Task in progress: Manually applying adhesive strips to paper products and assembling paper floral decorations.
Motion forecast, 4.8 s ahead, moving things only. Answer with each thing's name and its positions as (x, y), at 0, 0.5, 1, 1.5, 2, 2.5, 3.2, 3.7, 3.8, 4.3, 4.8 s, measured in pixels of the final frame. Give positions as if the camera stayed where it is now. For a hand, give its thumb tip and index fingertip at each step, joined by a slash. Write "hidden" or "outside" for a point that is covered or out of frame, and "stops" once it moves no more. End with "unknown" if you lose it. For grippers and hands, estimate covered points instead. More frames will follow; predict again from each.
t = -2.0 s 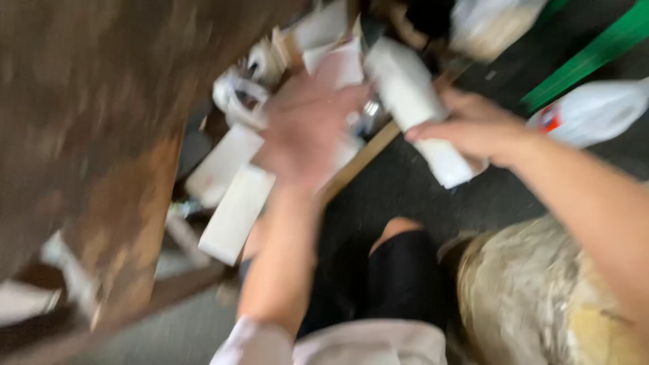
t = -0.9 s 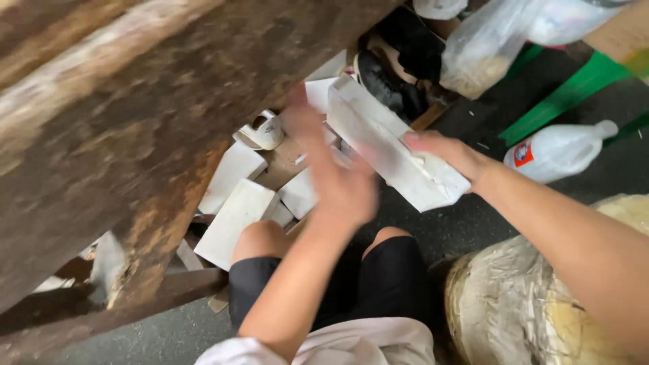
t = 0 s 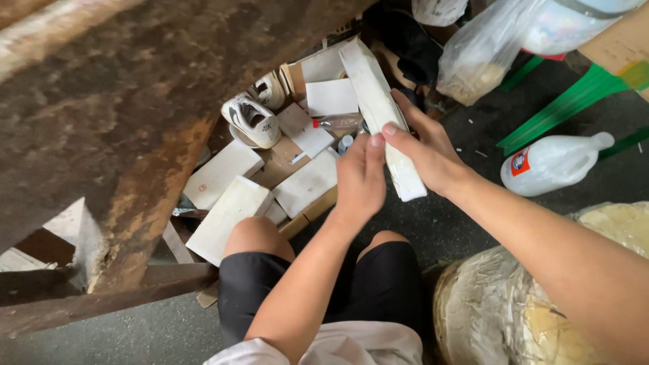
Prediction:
thin white wrapped block with taped edge: (382, 120) (386, 145) (367, 182) (376, 180) (381, 159) (388, 171) (438, 207) (445, 185) (439, 175) (329, 294) outside
thick white wrapped block: (306, 184) (306, 184) (306, 184) (306, 184) (306, 184) (306, 184) (306, 184) (374, 115) (376, 96) outside outside
short strip of old tape: hidden hidden hidden hidden (321, 148) (317, 191) (313, 232) stops
left hand: (378, 137)/(381, 158) (383, 145)/(381, 118) (361, 188)/(360, 177) (377, 188)/(371, 184) (293, 161)/(284, 160) (299, 153)/(298, 136) (312, 180)/(288, 163) (315, 177)/(299, 155) (309, 180)/(291, 160) (232, 363)/outside outside
right hand: (387, 131)/(394, 92) (394, 125)/(371, 125) (378, 190)/(352, 171) (391, 190)/(364, 174) (396, 173)/(369, 141) (394, 186)/(373, 144) (433, 223)/(429, 184) (434, 208)/(434, 190) (432, 199)/(431, 179) outside/(363, 282) outside

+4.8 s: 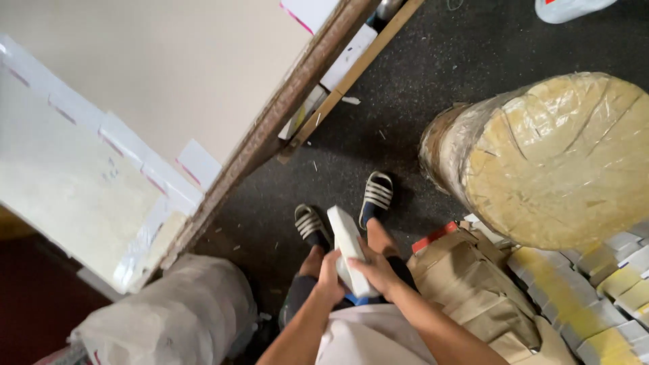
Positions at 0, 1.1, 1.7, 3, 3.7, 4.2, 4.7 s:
thin white wrapped block with taped edge: (351, 249) (344, 234) (366, 247) (345, 229) (364, 107) outside outside
thick white wrapped block: (345, 270) (298, 264) (314, 280) outside (183, 193) (111, 71) outside
left hand: (339, 249)/(353, 249) (296, 271)/(305, 250) (328, 286)/(315, 255) (374, 354)/(331, 265) unknown
right hand: (349, 256)/(347, 240) (341, 248)/(340, 224) (375, 255)/(368, 247) (371, 293)/(343, 226) unknown

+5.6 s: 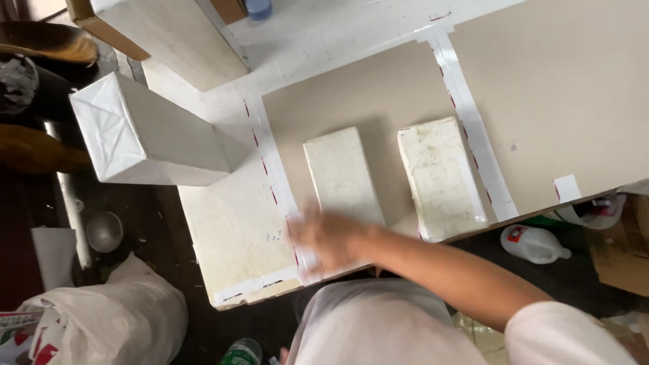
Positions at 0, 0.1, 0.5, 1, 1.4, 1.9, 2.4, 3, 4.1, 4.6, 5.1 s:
thin white wrapped block with taped edge: (440, 178) (440, 178) (440, 178) (443, 185) (421, 217) (442, 214) (453, 192) (453, 178) (470, 187) (470, 188) (436, 177)
thick white wrapped block: (344, 182) (344, 182) (355, 199) (343, 192) stops
right hand: (310, 262)/(302, 228) (313, 272)/(297, 245) (421, 240)/(420, 227) (417, 198)/(445, 156) (423, 229)/(442, 182) (429, 226)/(449, 187) (462, 206)/(481, 183) (407, 214)/(485, 166) (470, 360)/(486, 344) (586, 293)/outside (398, 147)/(427, 108)

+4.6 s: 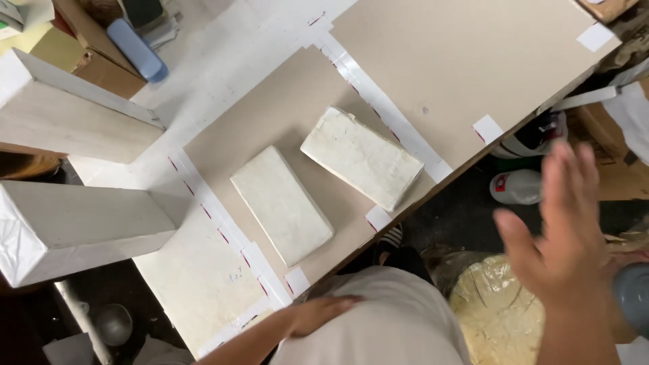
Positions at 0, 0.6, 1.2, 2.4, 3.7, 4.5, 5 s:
round tape-wrapped yellowish stool: (497, 309) (497, 309) (497, 309) (497, 309) (519, 314) (514, 288) (521, 251)
left hand: (351, 309)/(359, 297) (286, 304)/(288, 275) (332, 216)/(304, 184) (370, 197)/(343, 154) (369, 170)/(378, 155) (428, 157)/(428, 151) (418, 150)/(415, 145)
right hand: (494, 216)/(548, 162) (311, 143)/(322, 99) (350, 117)/(356, 114) (347, 115)/(357, 114) (456, 290)/(467, 273) (487, 225)/(500, 223) (499, 227)/(509, 233)

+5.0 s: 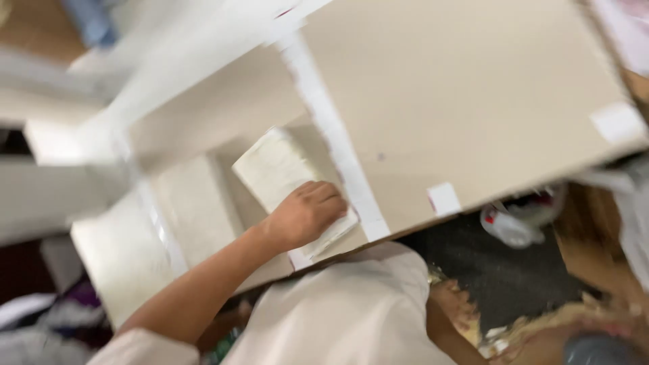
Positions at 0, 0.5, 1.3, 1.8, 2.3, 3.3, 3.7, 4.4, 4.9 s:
thin white wrapped block with taped edge: (294, 193) (287, 208) (296, 164) (267, 179) (350, 180) (374, 191) (381, 192) (382, 189) (375, 179)
left hand: (340, 216)/(338, 209) (246, 324)/(232, 323) (337, 223)/(274, 199) (263, 264)/(238, 208) (308, 273)/(324, 203) (347, 270)/(324, 248) (349, 274)/(325, 253) (350, 273)/(326, 250) (343, 269)/(322, 245)
right hand: (447, 280)/(458, 287) (468, 260)/(459, 265) (365, 310)/(350, 284) (417, 282)/(410, 268) (398, 301)/(392, 292) (359, 265)/(338, 261) (355, 258)/(352, 256) (352, 254)/(352, 256) (351, 251)/(356, 255)

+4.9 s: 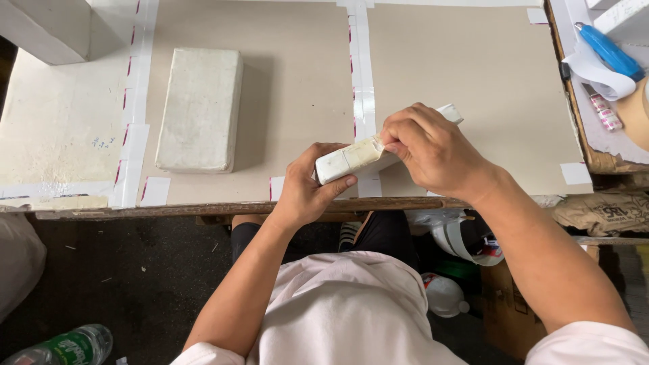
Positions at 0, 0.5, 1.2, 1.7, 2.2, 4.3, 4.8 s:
thin white wrapped block with taped edge: (387, 145) (395, 152) (395, 154) (401, 172) (352, 130) hidden hidden
long strip of old tape: (378, 146) (386, 153) (515, 153) (452, 184) (397, 230) hidden hidden
left hand: (355, 178)/(343, 150) (369, 189)/(352, 149) (364, 184)/(353, 152) (368, 205)/(368, 179) (328, 137)/(316, 109) outside outside
right hand: (384, 146)/(393, 144) (389, 162)/(397, 158) (528, 125)/(545, 108) (465, 154)/(469, 154) (414, 216)/(412, 208) unknown

